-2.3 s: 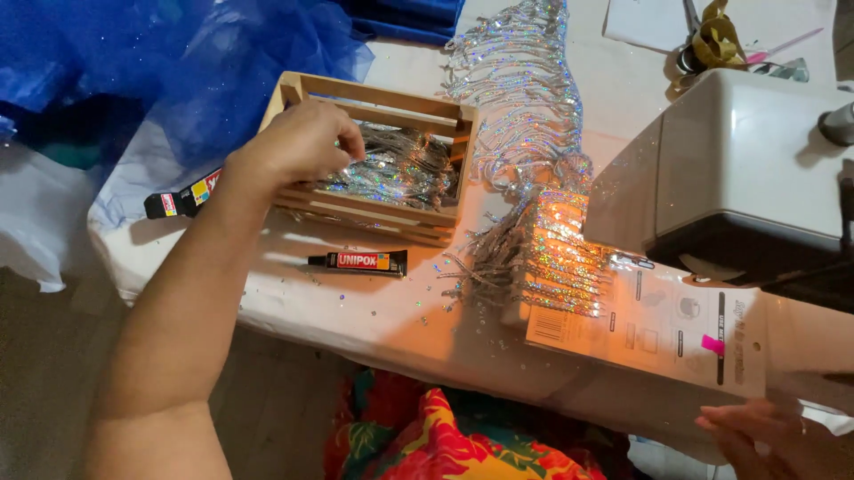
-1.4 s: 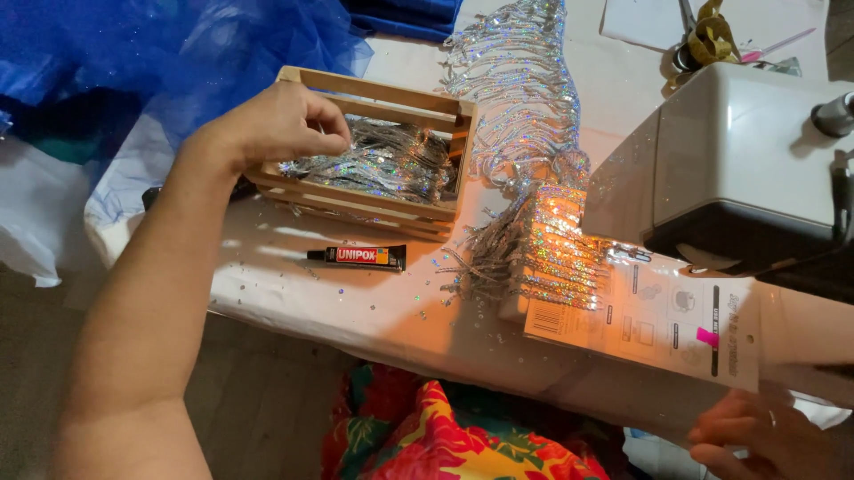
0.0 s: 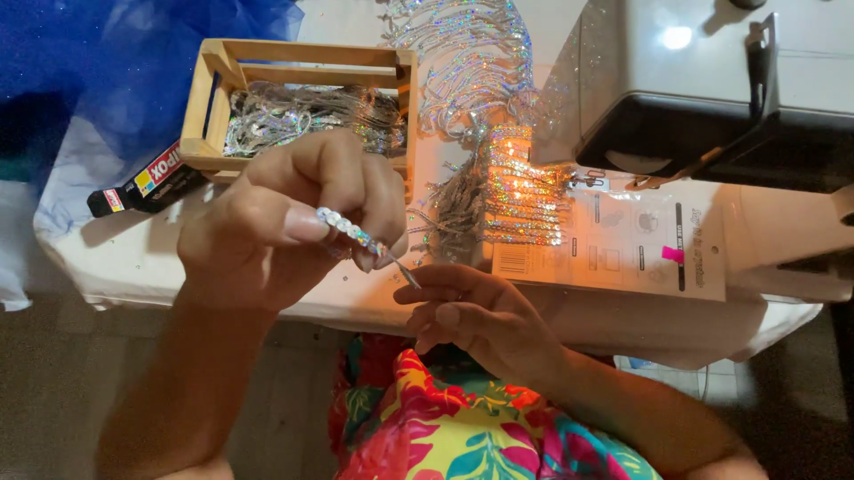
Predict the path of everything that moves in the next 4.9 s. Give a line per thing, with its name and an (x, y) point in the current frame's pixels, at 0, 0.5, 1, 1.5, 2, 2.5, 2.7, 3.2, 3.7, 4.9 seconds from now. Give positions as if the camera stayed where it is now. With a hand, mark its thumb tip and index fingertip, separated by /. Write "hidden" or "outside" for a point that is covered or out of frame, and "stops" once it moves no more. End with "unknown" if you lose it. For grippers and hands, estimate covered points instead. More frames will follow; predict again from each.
silver sequin strip: (371, 245) (376, 262) (414, 282) (488, 234) (509, 238) (513, 239) (514, 239) (514, 240) (513, 240) (522, 245)
left hand: (310, 230)/(322, 228) (317, 248)/(330, 240) (347, 258)/(338, 263) (423, 225)/(412, 242) (539, 289)/(535, 252) (553, 287)/(541, 256) (551, 288)/(537, 258) (550, 287)/(542, 253) (553, 291)/(542, 256) (512, 287)/(506, 273)
right hand: (443, 313)/(416, 275) (426, 314)/(408, 318) (516, 324)/(529, 320) (554, 246)/(588, 251) (554, 250)/(596, 260) (562, 249)/(602, 261) (574, 248)/(574, 244) (575, 261)/(564, 255) (576, 266)/(557, 256) (649, 328)/(658, 313)

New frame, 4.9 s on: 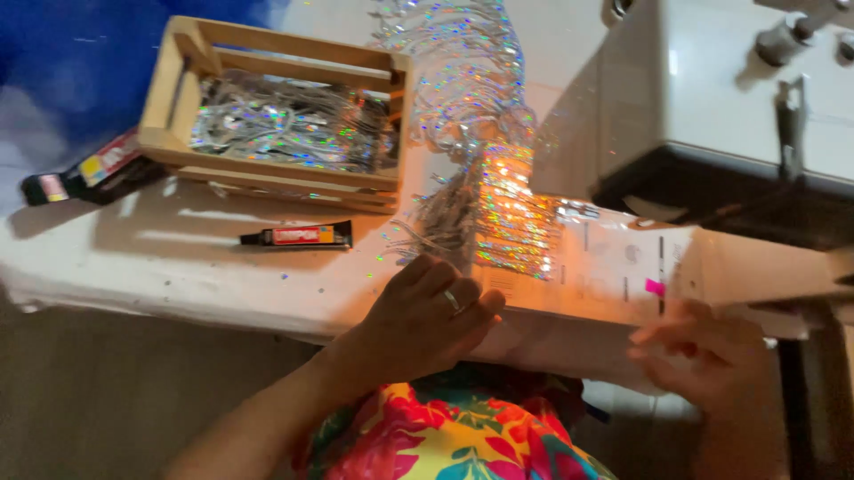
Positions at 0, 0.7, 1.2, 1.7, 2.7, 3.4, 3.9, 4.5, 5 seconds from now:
silver sequin strip: hidden hidden (263, 109) (203, 58) (412, 323) (458, 371) (525, 359) (531, 350) (544, 280)
left hand: (500, 313)/(496, 299) (312, 119)/(280, 125) (260, 77)/(256, 90) outside/(152, 37) (409, 305)/(395, 324) (421, 394)/(457, 321) (515, 361)/(517, 351) (518, 352)/(521, 342) (517, 280)/(528, 286)
right hand: (627, 356)/(637, 343) (636, 375)/(620, 374) (652, 382)/(655, 379) (687, 399)/(647, 380) (445, 333)/(427, 337) (477, 386)/(477, 376) (525, 367)/(537, 341) (542, 348)/(549, 348) (554, 288)/(566, 296)

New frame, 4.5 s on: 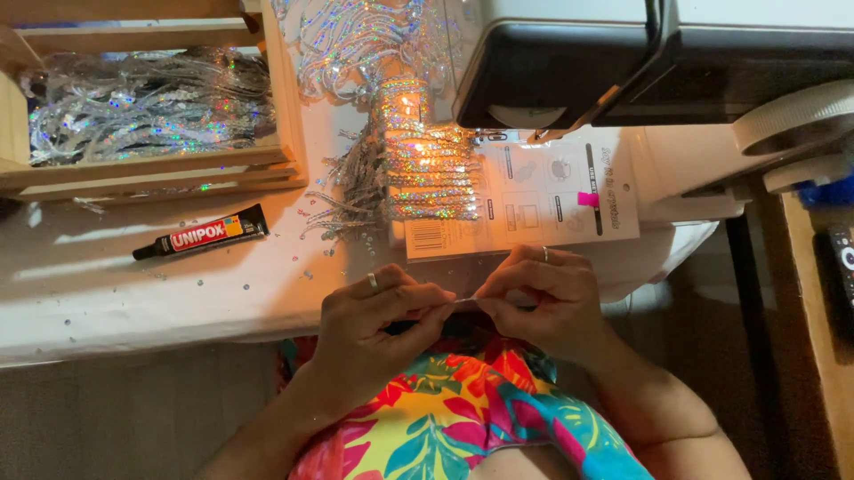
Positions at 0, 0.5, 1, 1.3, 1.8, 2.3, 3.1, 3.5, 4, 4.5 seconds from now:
silver sequin strip: (464, 301) (469, 223) (471, 221) (470, 223) stops
left hand: (450, 307)/(450, 297) (440, 230)/(451, 234) (452, 228)/(434, 246) (451, 233)/(437, 246) (449, 237)/(439, 249) (463, 229)/(447, 241) (469, 227)/(448, 240) (470, 229)/(446, 242) (469, 226)/(449, 238) (465, 220)/(451, 231)
right hand: (478, 296)/(484, 294) (481, 229)/(494, 235) (486, 218)/(499, 222) (489, 213)/(502, 221) (490, 233)/(494, 229) (492, 239)/(496, 236) (486, 227)/(488, 218) (483, 226)/(489, 218) (525, 281)/(539, 270) (490, 248)/(492, 242)

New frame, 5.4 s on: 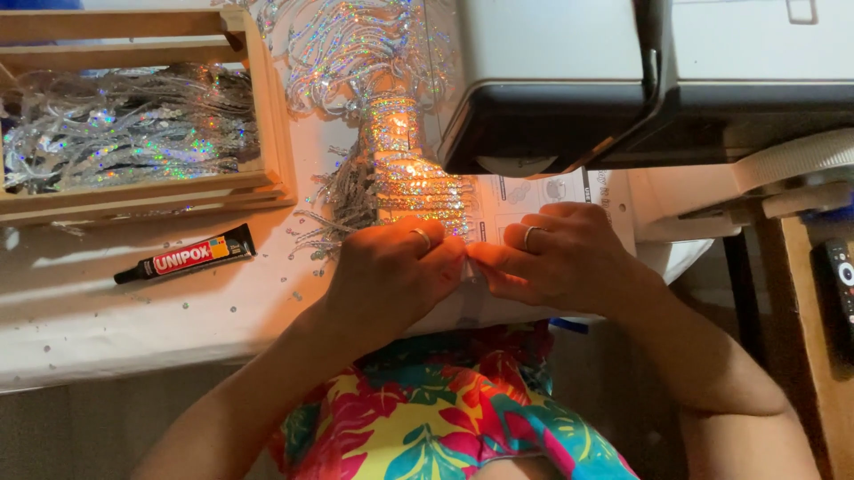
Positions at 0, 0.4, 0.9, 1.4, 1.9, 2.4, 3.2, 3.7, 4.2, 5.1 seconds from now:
silver sequin strip: (464, 248) (429, 252) (420, 250) (426, 246) (427, 242) (430, 241) (432, 241) (433, 233) (429, 254) (429, 254)
left hand: (455, 247)/(440, 259) (404, 255)/(388, 258) (363, 276)/(360, 261) (482, 325)/(455, 251) (482, 326)/(453, 250) (477, 325)/(453, 249) (478, 326)/(453, 251) (481, 330)/(450, 255) (297, 302)/(265, 315) (77, 130)/(90, 127)
right hand: (479, 264)/(484, 255) (473, 270)/(487, 255) (475, 274)/(482, 254) (484, 261)/(483, 251) (478, 268)/(470, 245) (495, 245)/(478, 235) (484, 264)/(472, 252) (525, 236)/(508, 234) (562, 316)/(580, 334) (566, 296)/(591, 327)

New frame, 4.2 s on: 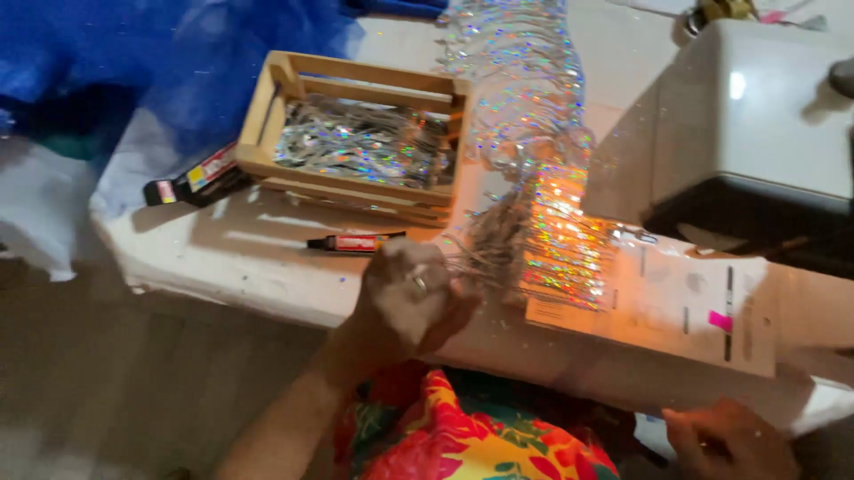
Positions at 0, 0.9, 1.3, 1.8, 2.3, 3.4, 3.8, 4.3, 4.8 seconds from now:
silver sequin strip: hidden (380, 144) (324, 129) (370, 182) (462, 357) (507, 398) (541, 396) (546, 406) (545, 412)
left hand: (479, 295)/(452, 296) (356, 133)/(363, 133) (306, 106)/(309, 104) (365, 160)/(357, 149) (446, 334)/(439, 327) (520, 418)/(535, 393) (513, 408)/(541, 392) (532, 408)/(527, 400) (532, 416)/(527, 404)
right hand: (674, 421)/(689, 450) (679, 406)/(699, 452) (676, 407)/(684, 453) (605, 453)/(603, 428) (508, 394)/(492, 374) (540, 400)/(542, 386) (551, 400)/(544, 384) (567, 417)/(566, 383) (549, 409)/(558, 406)

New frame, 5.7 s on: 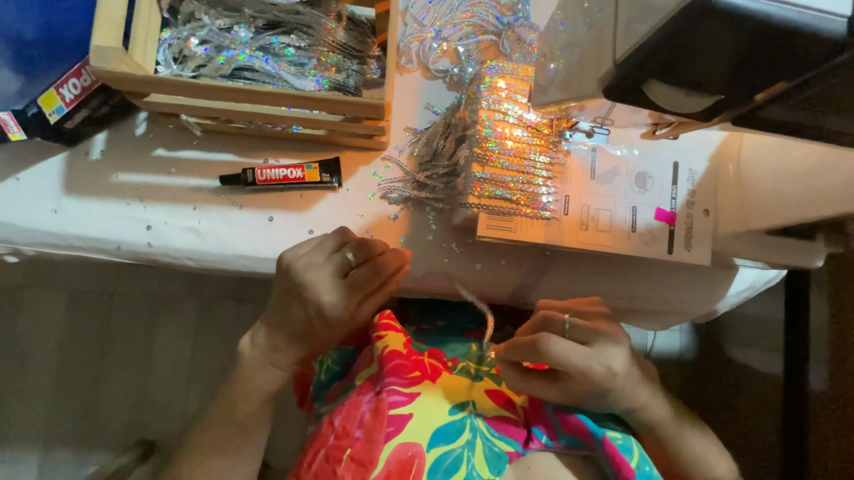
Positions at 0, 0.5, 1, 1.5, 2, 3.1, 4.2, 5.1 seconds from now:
silver sequin strip: (486, 315) (459, 338) (429, 309) (423, 297) (459, 278) (506, 218) (509, 214) (511, 209)
left hand: (404, 261)/(400, 260) (460, 331)/(478, 322) (382, 232)/(392, 304) (372, 216)/(376, 285) (377, 216)/(388, 283) (540, 261)/(543, 226) (544, 253)/(540, 219) (531, 227)/(526, 230)
right hand: (492, 349)/(503, 344) (465, 351)/(483, 336) (459, 349)/(439, 305) (438, 350)/(433, 340) (539, 297)/(536, 289) (557, 219)/(567, 217) (572, 232)/(573, 217) (565, 245)/(556, 225)

